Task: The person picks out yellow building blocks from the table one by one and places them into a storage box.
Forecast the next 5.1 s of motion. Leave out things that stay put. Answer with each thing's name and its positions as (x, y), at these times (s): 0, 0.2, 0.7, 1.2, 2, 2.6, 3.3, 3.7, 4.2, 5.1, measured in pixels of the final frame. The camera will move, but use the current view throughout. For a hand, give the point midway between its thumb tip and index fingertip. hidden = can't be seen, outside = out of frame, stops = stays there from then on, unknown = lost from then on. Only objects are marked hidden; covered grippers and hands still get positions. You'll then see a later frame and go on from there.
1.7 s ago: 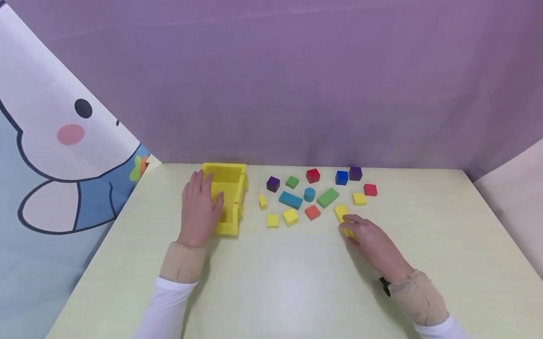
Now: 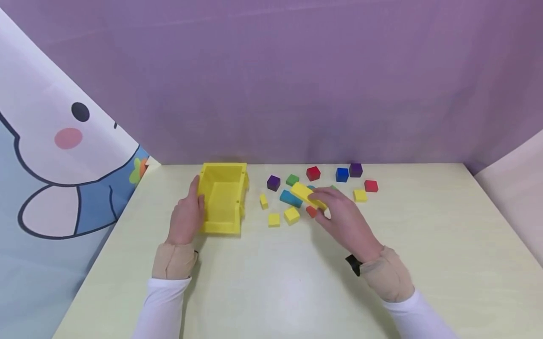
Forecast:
long yellow block: (307, 195) (297, 193) (267, 189) (243, 189) (225, 200) (213, 213) (212, 214) (212, 214) (218, 212) (218, 212)
right hand: (310, 207) (300, 204) (271, 199) (249, 198) (227, 205) (218, 215) (218, 218) (220, 219) (216, 212) (252, 197)

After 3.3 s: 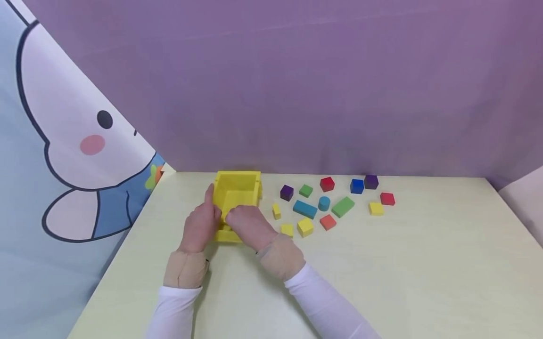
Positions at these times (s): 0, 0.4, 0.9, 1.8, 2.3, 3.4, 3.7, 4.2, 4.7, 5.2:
small thin yellow block: (277, 211) (277, 211) (277, 211) (275, 214) (274, 215) (269, 203) (262, 200) (253, 200) (243, 204) (236, 206)
right hand: (231, 226) (233, 226) (230, 219) (266, 205) (272, 214) (264, 204) (256, 201) (247, 202) (237, 211) (233, 212)

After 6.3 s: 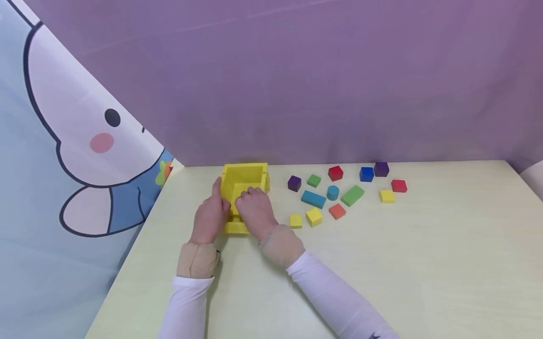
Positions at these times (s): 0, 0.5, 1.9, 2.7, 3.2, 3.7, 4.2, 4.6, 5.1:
flat square yellow block: (295, 220) (295, 220) hidden hidden hidden (288, 223) (280, 208) (275, 201) (256, 199)
right hand: (243, 206) (243, 205) (250, 201) (278, 223) (284, 225) (282, 223) (273, 214) (266, 206) (249, 203)

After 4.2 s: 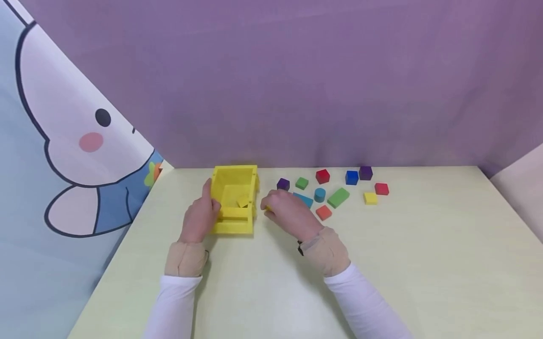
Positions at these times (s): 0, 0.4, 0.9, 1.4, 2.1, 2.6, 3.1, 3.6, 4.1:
flat square yellow block: (269, 208) (264, 201) (247, 199) (237, 200) (228, 204) (227, 207) (227, 206) (224, 204) (231, 200)
right hand: (262, 214) (255, 207) (239, 203) (230, 202) (224, 206) (227, 207) (227, 205) (224, 204) (229, 201)

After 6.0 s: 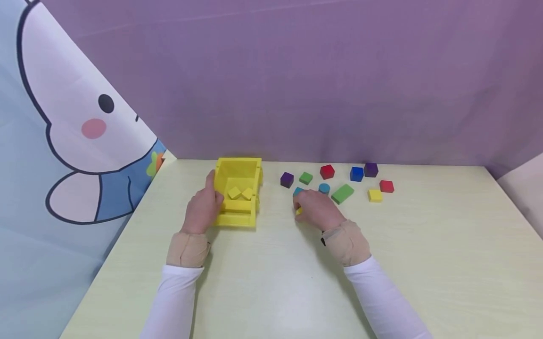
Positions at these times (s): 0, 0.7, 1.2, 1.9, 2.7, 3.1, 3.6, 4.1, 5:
yellow cube block: (300, 212) (299, 210) (297, 205) (290, 198) (276, 186) (264, 180) (251, 179) (245, 180) (237, 182)
right hand: (295, 215) (292, 213) (289, 210) (284, 202) (269, 188) (255, 183) (242, 181) (238, 182) (230, 185)

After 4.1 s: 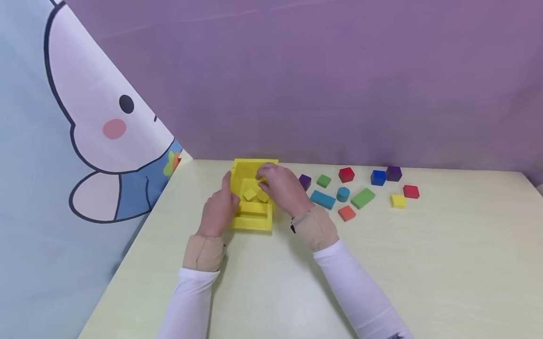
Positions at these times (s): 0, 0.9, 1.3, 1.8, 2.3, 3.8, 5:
yellow cube block: (262, 182) (254, 184) (252, 186) (252, 185) (251, 186) (261, 189) (261, 189)
right hand: (255, 184) (246, 187) (247, 187) (250, 187) (251, 189) (294, 184) (360, 193)

